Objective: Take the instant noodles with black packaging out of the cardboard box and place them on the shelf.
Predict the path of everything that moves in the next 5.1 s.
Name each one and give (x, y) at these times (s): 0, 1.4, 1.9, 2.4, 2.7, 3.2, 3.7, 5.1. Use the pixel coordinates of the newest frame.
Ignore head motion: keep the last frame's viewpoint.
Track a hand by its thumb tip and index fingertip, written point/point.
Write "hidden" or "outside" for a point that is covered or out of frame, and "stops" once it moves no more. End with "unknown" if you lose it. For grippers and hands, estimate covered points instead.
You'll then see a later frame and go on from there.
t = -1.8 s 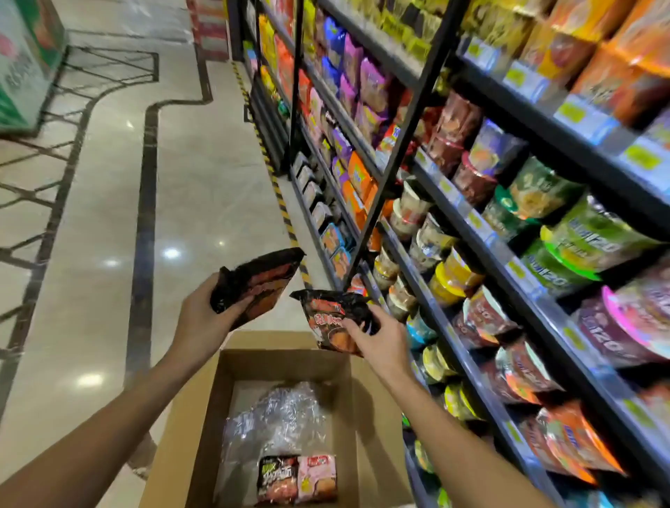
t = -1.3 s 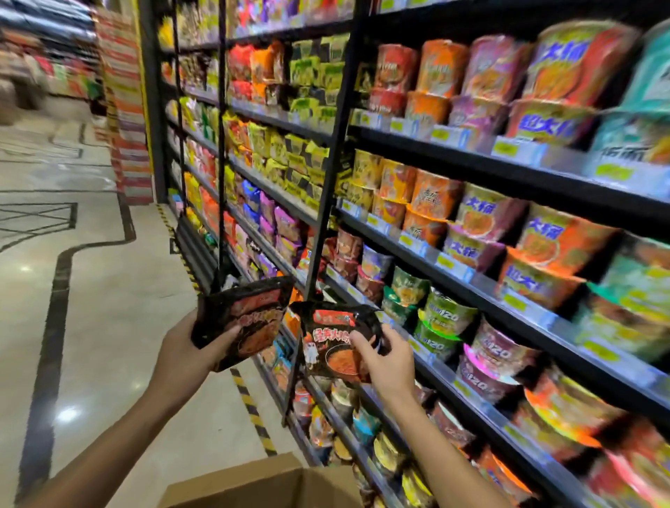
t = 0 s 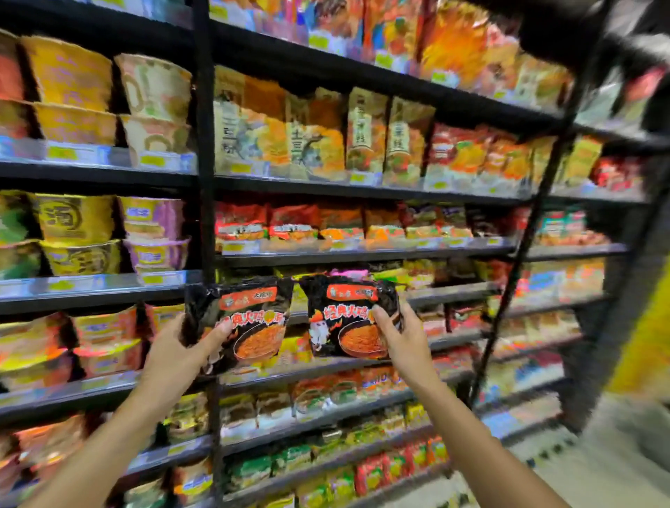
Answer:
black instant noodle packet with orange label: (241, 324) (505, 243) (513, 219) (505, 220) (498, 219) (489, 222) (482, 220) hidden
black instant noodle packet with orange label: (351, 316) (545, 264) (536, 255) (542, 246) (536, 232) (531, 224) (516, 222) (493, 225)
left hand: (231, 327)/(220, 334) (502, 244)/(496, 239) (509, 223)/(505, 212) (502, 220)/(496, 218) (495, 221)/(488, 226) (493, 224)/(477, 225) (483, 226)/(479, 228) (488, 233)/(487, 224)
right hand: (375, 308)/(378, 297) (559, 262)/(558, 263) (549, 253)/(547, 253) (555, 244)/(551, 242) (549, 232)/(546, 229) (542, 227)/(546, 225) (525, 224)/(527, 224) (501, 232)/(508, 215)

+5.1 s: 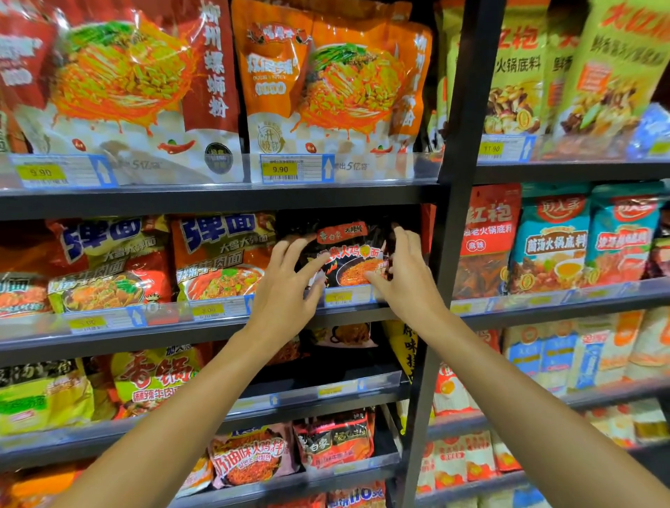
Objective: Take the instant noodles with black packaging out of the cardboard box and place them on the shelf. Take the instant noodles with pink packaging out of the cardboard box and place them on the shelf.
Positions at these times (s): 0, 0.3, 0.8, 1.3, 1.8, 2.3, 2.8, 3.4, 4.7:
left hand: (321, 277)/(323, 254) (330, 291)/(336, 261) (338, 298)/(340, 265) (343, 314)/(344, 274) (205, 381)/(211, 332) unknown
right hand: (367, 271)/(392, 226) (367, 297)/(371, 281) (357, 293)/(357, 266) (356, 298)/(359, 269) (263, 356)/(256, 323) outside unknown

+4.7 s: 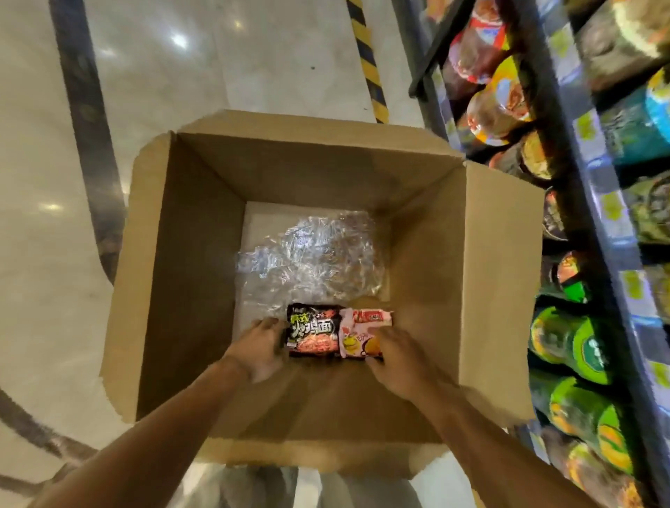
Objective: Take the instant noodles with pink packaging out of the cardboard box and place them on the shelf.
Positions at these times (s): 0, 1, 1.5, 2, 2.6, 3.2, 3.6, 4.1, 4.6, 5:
black instant noodle packet with green and white lettering: (314, 331) (312, 320) (301, 315) (246, 281) hidden hidden hidden hidden hidden hidden
pink instant noodle packet: (364, 331) (359, 330) (356, 331) (377, 296) hidden hidden hidden hidden hidden hidden
left hand: (285, 349)/(288, 319) (305, 321)/(292, 315) (293, 314)/(276, 301) (237, 291)/(213, 275) unknown
right hand: (368, 355)/(370, 329) (373, 333)/(366, 295) (363, 336)/(371, 311) (381, 310)/(402, 280) unknown

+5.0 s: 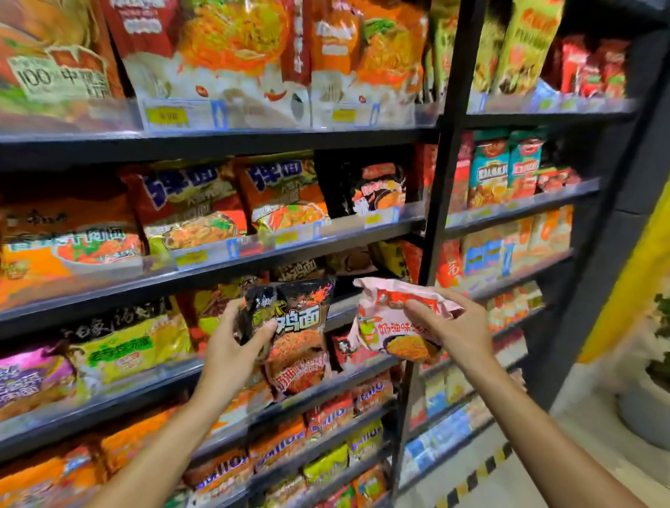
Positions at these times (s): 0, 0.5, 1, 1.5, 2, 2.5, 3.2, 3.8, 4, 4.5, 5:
black instant noodle packet with green and white lettering: (290, 319) (314, 283) (318, 280) (317, 283) (305, 283) (305, 283) (305, 283) (305, 283) (305, 283) (305, 283) hidden
pink instant noodle packet: (403, 319) (391, 286) (385, 273) (372, 272) (353, 271) (348, 272) (344, 272) (344, 272) (344, 272) (344, 272) hidden
left hand: (277, 322)/(262, 297) (300, 299)/(293, 277) (308, 286)/(301, 285) (298, 301)/(298, 283) (319, 303)/(315, 291) (360, 288)/(345, 282) (337, 295)/(318, 293) (340, 300)/(322, 288) (342, 310)/(323, 296) (193, 486)/(157, 466) unknown
right hand: (409, 306)/(419, 296) (405, 270)/(411, 263) (399, 261)/(405, 251) (389, 267)/(392, 250) (375, 258)/(382, 258) (365, 269)/(375, 273) (358, 279)/(361, 280) (370, 281)/(365, 272) (364, 294)/(355, 278) (245, 426)/(222, 403) unknown

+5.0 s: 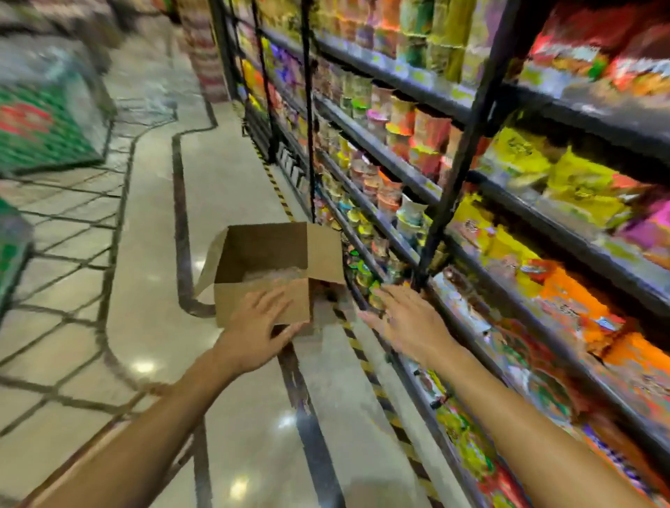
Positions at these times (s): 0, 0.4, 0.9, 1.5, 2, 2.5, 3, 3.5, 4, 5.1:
black instant noodle packet with orange label: hidden hidden hidden (270, 299) (270, 299) (273, 304) (270, 298) (266, 293) (256, 283) (253, 140)
pink instant noodle packet: hidden hidden hidden (293, 298) (293, 298) (292, 297) (295, 303) (295, 314) (292, 299) (304, 154)
left hand: (299, 321)/(290, 296) (262, 267)/(248, 262) (244, 216)/(235, 216) (234, 220)/(232, 228) (257, 267)/(255, 266) (269, 307)/(265, 309) (271, 298)/(266, 300) (266, 296)/(262, 294) (255, 286)/(251, 284) (251, 144)/(250, 144)
right hand: (362, 307)/(374, 286) (312, 262)/(319, 250) (288, 213)/(291, 212) (265, 217)/(271, 221) (280, 262)/(283, 263) (287, 294)/(290, 290) (291, 301)/(298, 297) (288, 309)/(306, 309) (286, 295)/(293, 296) (301, 151)/(307, 151)

